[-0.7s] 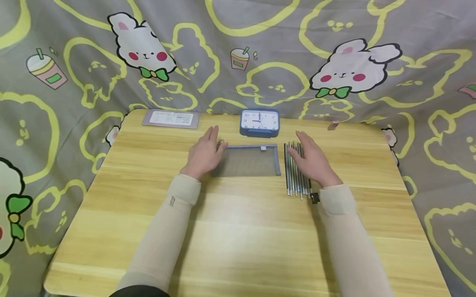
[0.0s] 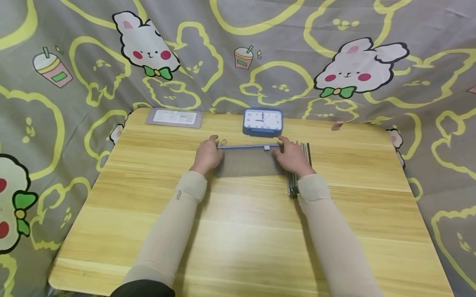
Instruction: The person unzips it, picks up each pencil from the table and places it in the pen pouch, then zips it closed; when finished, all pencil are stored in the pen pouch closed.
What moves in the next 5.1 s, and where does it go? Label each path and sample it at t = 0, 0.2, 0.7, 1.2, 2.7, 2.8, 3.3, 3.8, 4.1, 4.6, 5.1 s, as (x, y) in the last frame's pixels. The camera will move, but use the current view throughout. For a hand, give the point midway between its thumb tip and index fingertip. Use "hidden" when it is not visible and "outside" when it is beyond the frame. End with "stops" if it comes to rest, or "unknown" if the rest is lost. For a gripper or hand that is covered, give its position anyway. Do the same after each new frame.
right hand: (278, 141) (276, 141) (288, 142) (295, 146) (236, 137) (229, 137) (228, 142) (233, 146) (241, 148) (266, 151) (291, 155)

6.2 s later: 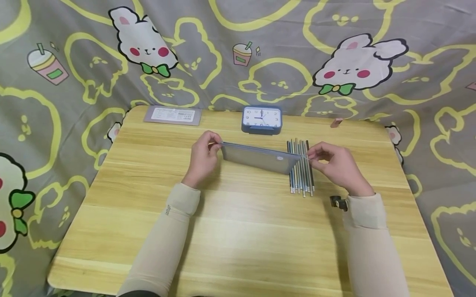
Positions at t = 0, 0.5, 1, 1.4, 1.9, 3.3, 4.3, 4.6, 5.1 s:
left hand: (219, 143) (219, 143) (218, 143) (219, 143) (223, 142) (223, 150) (239, 152) stops
right hand: (310, 159) (310, 158) (300, 149) (267, 146) (267, 148) (291, 155) (280, 161) (300, 153) (317, 158)

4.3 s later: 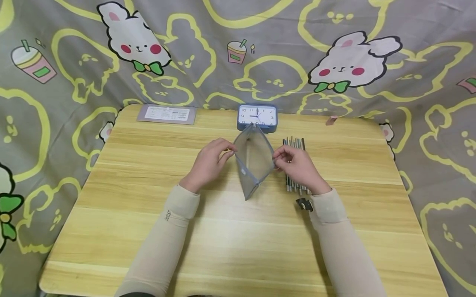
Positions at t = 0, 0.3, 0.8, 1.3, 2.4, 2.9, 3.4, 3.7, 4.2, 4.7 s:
black pencil: (307, 169) (307, 169) (307, 169) (304, 163) (285, 152) (260, 154) (254, 152) (251, 152) (252, 153) (243, 154)
right hand: (276, 159) (296, 152) (312, 156) (306, 159) (290, 147) (265, 151) (259, 148) stops

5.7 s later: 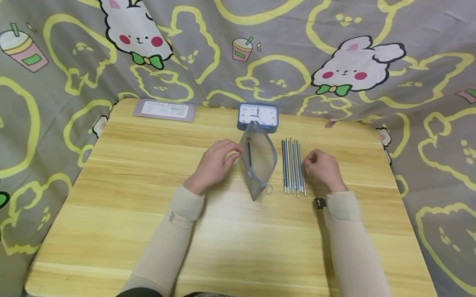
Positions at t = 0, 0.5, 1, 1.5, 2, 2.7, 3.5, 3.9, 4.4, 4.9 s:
yellow pencil: (303, 168) (301, 167) (303, 168) (303, 168) (299, 164) (262, 160) (260, 154) (260, 154) (250, 155) (250, 155)
right hand: (309, 161) (304, 163) (304, 168) (302, 169) (299, 161) (263, 158) (258, 150) (258, 151) (263, 149) (296, 150)

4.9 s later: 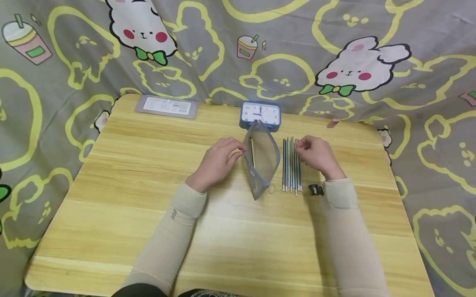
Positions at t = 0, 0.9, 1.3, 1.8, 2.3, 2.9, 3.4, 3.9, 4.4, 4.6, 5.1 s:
light blue pencil: (300, 167) (299, 166) (300, 165) (301, 159) (279, 159) (263, 154) (263, 154) (250, 152) stops
right hand: (299, 149) (300, 156) (300, 163) (302, 154) (280, 157) (262, 151) (261, 149) (270, 147) (305, 155) (304, 157) (297, 160)

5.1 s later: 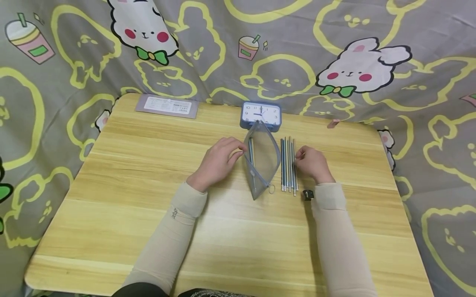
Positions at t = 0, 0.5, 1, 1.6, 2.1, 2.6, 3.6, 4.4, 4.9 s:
yellow pencil: (296, 165) (299, 165) (288, 160) (270, 157) (264, 154) (261, 162) (253, 152) stops
light blue pencil: (293, 167) (293, 167) (293, 167) (293, 167) (293, 167) (293, 167) (293, 167) (295, 170) (290, 154)
right hand: (298, 160) (299, 160) (289, 153) (271, 152) (265, 149) (265, 149) (298, 153) (296, 164) (291, 149)

